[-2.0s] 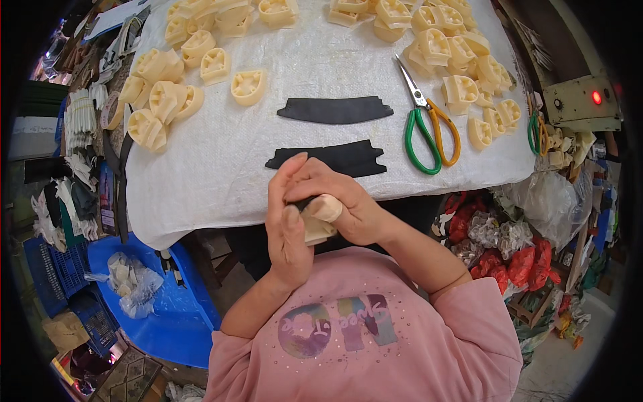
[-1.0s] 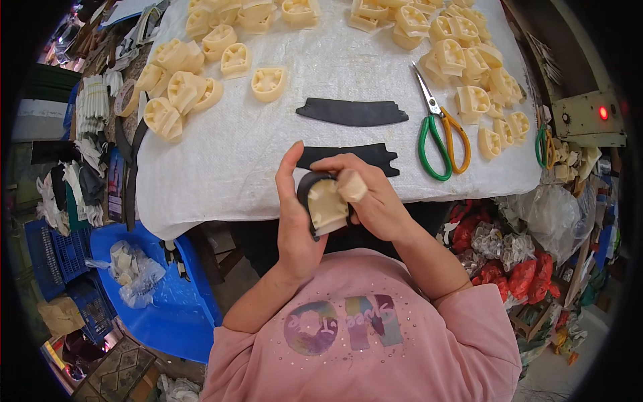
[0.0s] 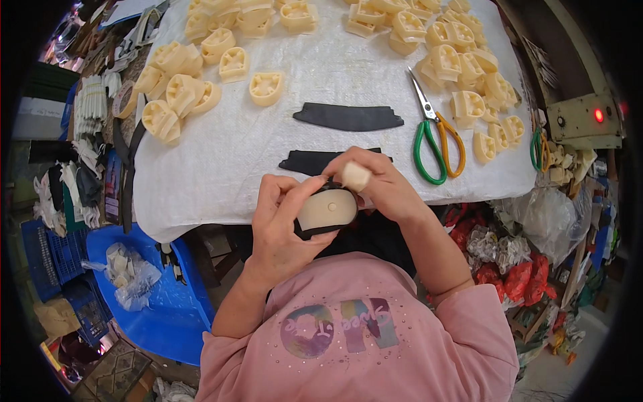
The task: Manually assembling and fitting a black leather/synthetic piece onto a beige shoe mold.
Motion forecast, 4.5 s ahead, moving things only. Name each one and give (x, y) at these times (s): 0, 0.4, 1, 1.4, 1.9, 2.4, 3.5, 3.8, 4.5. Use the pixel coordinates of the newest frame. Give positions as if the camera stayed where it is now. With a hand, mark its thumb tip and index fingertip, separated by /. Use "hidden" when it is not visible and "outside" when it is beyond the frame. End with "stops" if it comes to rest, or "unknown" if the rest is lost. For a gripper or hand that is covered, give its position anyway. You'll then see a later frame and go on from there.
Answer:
beige heel mold wrapped in black leather: (325, 211) (328, 209) (319, 191) (336, 195) (341, 206) (327, 212) (325, 212) (319, 212) (315, 204)
left hand: (326, 223)/(318, 178) (335, 219)/(325, 178) (329, 188)/(303, 165) (332, 209)/(342, 197) (333, 223)/(319, 215) (320, 220)/(315, 220) (319, 219)/(312, 218) (314, 220)/(307, 222) (311, 219)/(300, 214)
right hand: (338, 173)/(328, 176) (346, 190)/(332, 177) (333, 186)/(328, 152) (344, 194)/(330, 161) (342, 182)/(323, 181) (357, 179)/(328, 174) (345, 213)/(333, 204) (349, 205)/(329, 189) (348, 206)/(336, 187)

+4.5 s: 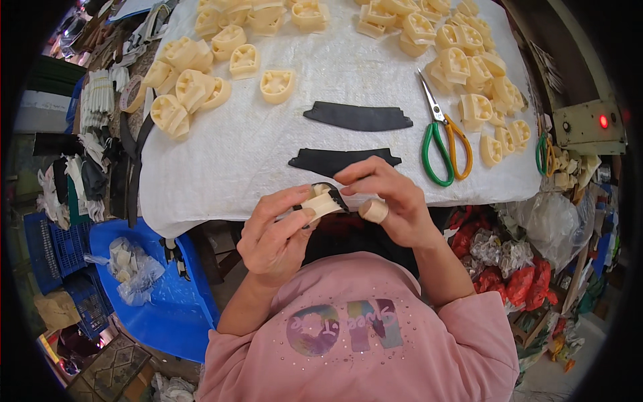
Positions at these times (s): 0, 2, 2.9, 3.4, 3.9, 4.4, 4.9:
beige heel mold wrapped in black leather: (323, 202) (178, 264) stops
beige plastic heel mold: (277, 84) (277, 84) (277, 84) (270, 87) (329, 67) (344, 180) (324, 203)
black leather strip: (340, 161) (334, 165) (335, 202) (250, 164) (244, 168) (265, 172) (276, 185)
left hand: (319, 216)/(308, 211) (202, 223)/(201, 219) (315, 186)/(346, 187) (232, 171)/(239, 141) (226, 173)/(248, 147) (251, 177)/(278, 152) (269, 189)/(302, 168)
right hand: (356, 204)/(344, 185) (358, 160)/(358, 150) (345, 197)/(336, 190) (286, 97)/(268, 80) (349, 67)/(331, 41) (355, 181)/(363, 137) (341, 194)/(337, 186)

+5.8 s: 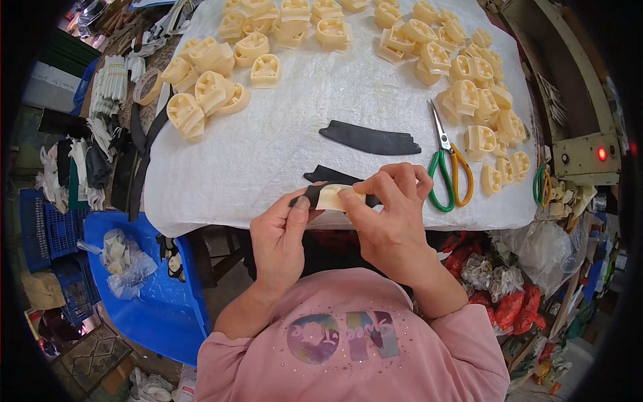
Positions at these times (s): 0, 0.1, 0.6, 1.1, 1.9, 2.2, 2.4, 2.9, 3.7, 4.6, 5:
beige plastic heel mold: (334, 197) (336, 196) (339, 189) (341, 214) (347, 210) (349, 211) (350, 214) (355, 224) (357, 224) (369, 235) (357, 214)
black leather strip: (312, 195) (318, 193) (366, 195) (328, 201) (330, 204) (332, 207) (336, 212) (337, 207) (367, 205) stops
left hand: (301, 199)/(317, 186) (310, 200)/(324, 189) (324, 207)/(321, 177) (325, 215)/(351, 196) (333, 218)/(328, 208) (332, 212)/(331, 203) (337, 212)/(335, 208) (343, 227)/(337, 224) (345, 244)/(347, 243) (351, 248)/(350, 248) (347, 227)/(340, 222)
right hand: (357, 216)/(344, 197) (359, 216)/(348, 199) (356, 210)/(347, 194) (355, 224)/(346, 214) (359, 222)/(348, 203) (364, 221)/(352, 203) (364, 223)/(352, 205) (360, 230)/(349, 213) (398, 214)/(382, 204) (375, 242)/(359, 196) (377, 204)/(368, 167)

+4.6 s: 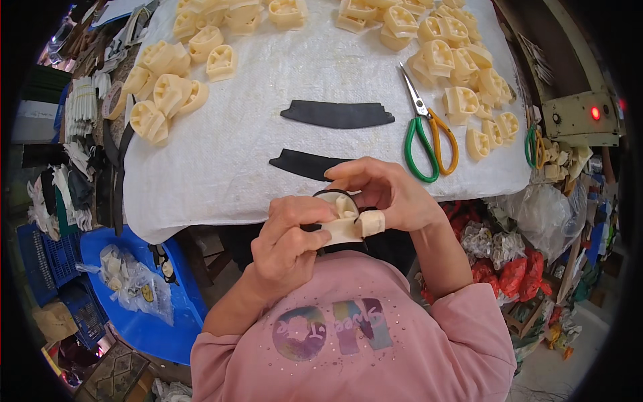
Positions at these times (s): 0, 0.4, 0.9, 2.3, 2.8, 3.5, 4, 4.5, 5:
beige plastic heel mold: (340, 218) (323, 197) (329, 198) (313, 207) (324, 218) (321, 211) (300, 195) (317, 187) (328, 200)
black leather strip: (337, 192) (335, 190) (347, 181) (306, 179) (309, 196) (300, 191) (288, 166) (341, 169) (324, 226)
left hand: (326, 233)/(322, 234) (317, 212)/(308, 207) (320, 201)/(311, 195) (299, 194)/(308, 163) (294, 203)/(313, 153) (307, 200)/(300, 162) (232, 193)/(276, 140) (337, 216)/(306, 157) (329, 217)/(309, 177)
right hand: (349, 224)/(327, 177) (346, 183)/(334, 144) (344, 194)/(340, 181) (321, 222)/(320, 171) (313, 206)/(302, 201) (326, 188)/(303, 171) (341, 183)/(312, 149) (337, 194)/(325, 161) (335, 175)/(324, 165)

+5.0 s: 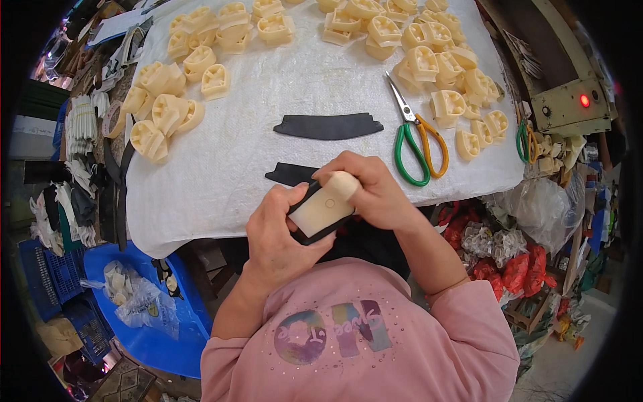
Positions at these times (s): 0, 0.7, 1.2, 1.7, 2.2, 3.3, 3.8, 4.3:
beige plastic heel mold: (321, 210) (307, 194) (345, 191) (331, 219) (309, 218) (310, 218) (247, 220) (243, 209)
black leather strip: (320, 234) (301, 166) (328, 180) (310, 213) (323, 201) (324, 210) (249, 199) (224, 203)
left hand: (325, 226)/(303, 189) (319, 194)/(285, 184) (325, 230)/(320, 203) (309, 229)/(311, 227) (299, 225)/(299, 227) (303, 228)/(301, 227) (240, 233)/(236, 235) (255, 225)/(255, 215)
right hand: (327, 185)/(316, 177) (322, 193)/(317, 151) (348, 173)/(330, 153) (326, 195)/(308, 203) (343, 205)/(315, 188) (332, 213)/(318, 201) (318, 215)/(309, 203) (400, 149)/(401, 134)

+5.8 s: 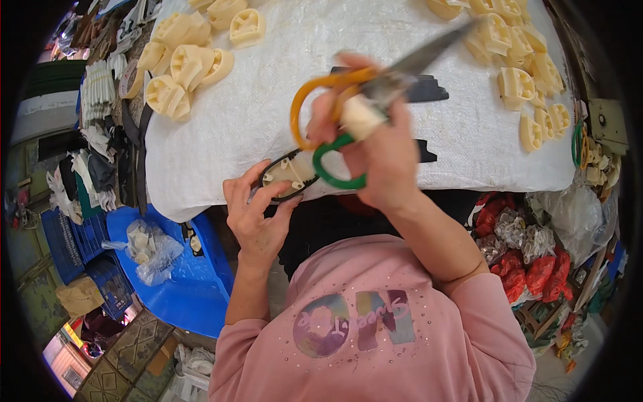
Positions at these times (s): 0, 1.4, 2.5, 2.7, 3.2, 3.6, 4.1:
beige plastic heel mold: (288, 175) (191, 251) stops
black leather strip: (267, 171) (192, 243) (191, 259) stops
black leather strip: (426, 153) (426, 153) (354, 115) (248, 134) (223, 158) (233, 158) (235, 164)
beige plastic heel mold: (247, 27) (247, 27) (247, 27) (247, 27) (247, 27) outside (295, 74)
green and yellow scissors: (370, 98) (486, 93) stops
left hand: (293, 198)/(284, 184) (192, 248)/(182, 247) (354, 190)/(345, 127) (232, 155)/(247, 117) (220, 167)/(237, 140) (233, 164)/(250, 142) (234, 170)/(254, 142)
right hand: (345, 110)/(336, 62) (435, 143)/(442, 119) (372, 137)/(373, 129) (299, 156)/(295, 147) (279, 40)/(254, 23) (313, 3)/outside (324, 84)/(321, 20)

